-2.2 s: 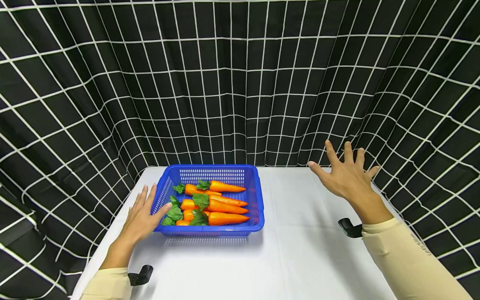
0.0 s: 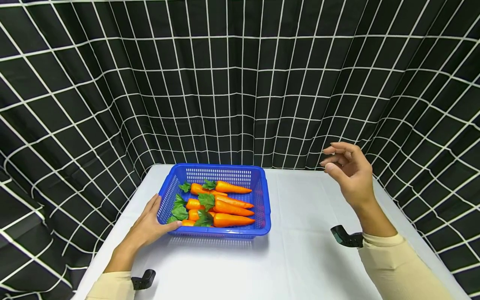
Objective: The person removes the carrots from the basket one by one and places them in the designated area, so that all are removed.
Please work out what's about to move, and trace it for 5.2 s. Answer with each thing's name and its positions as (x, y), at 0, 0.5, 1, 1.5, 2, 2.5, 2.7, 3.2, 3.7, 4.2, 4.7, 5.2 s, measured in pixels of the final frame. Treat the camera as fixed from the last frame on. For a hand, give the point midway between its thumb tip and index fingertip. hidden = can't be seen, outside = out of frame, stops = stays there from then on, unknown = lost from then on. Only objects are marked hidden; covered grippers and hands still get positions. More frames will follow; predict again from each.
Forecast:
right hand: (334, 156) (328, 146) (299, 142) (270, 145) (251, 150) (233, 160) (230, 163) (226, 167) (225, 177) (226, 182) (226, 188) (229, 191)

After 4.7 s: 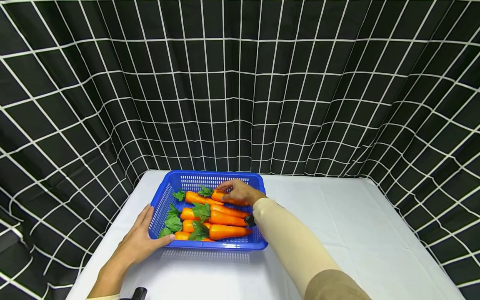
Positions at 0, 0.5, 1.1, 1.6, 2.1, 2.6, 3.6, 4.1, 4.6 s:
orange carrot with green leaves: (226, 197) (227, 201) (225, 197) (224, 192) (225, 189) (231, 185) (262, 182) (280, 181) (290, 181)
right hand: (223, 195) (226, 199) (224, 192) (225, 186) (225, 181) (234, 175) (267, 172) (286, 172) (297, 172)

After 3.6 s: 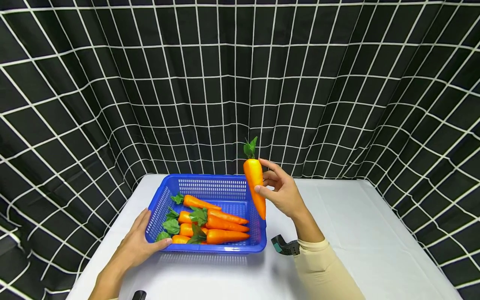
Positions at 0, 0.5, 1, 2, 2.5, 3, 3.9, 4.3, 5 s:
orange carrot with green leaves: (256, 184) (273, 183) (284, 183) (289, 187) (286, 189) (285, 193) (280, 201) stops
right hand: (262, 174) (281, 174) (292, 174) (296, 178) (294, 180) (292, 183) (286, 193) (285, 193) (284, 196)

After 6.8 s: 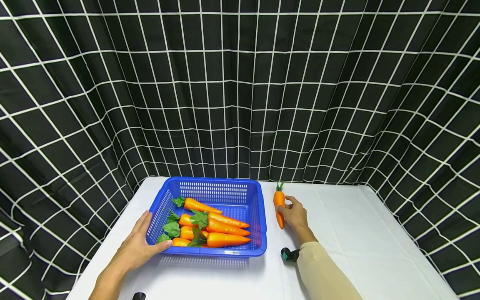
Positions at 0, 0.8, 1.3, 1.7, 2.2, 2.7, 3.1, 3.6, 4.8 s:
right hand: (287, 202) (298, 185) (301, 181) (306, 176) (312, 175) (311, 174) (299, 170) (278, 168) (236, 177)

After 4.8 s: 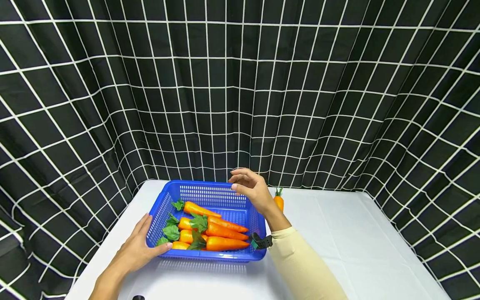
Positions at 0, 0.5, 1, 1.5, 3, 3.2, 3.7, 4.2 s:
right hand: (237, 180) (226, 189) (217, 198) (216, 209) (220, 225) stops

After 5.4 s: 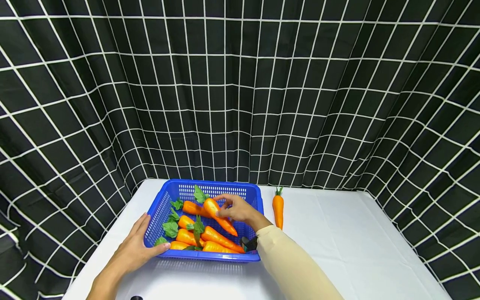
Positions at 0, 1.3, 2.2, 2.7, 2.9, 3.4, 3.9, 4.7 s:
orange carrot with green leaves: (219, 215) (224, 191) (241, 190) (250, 194) (255, 195) (266, 196) (275, 197) (287, 199)
right hand: (218, 209) (231, 181) (248, 178) (258, 182) (263, 183) (275, 184) (284, 186) (296, 188)

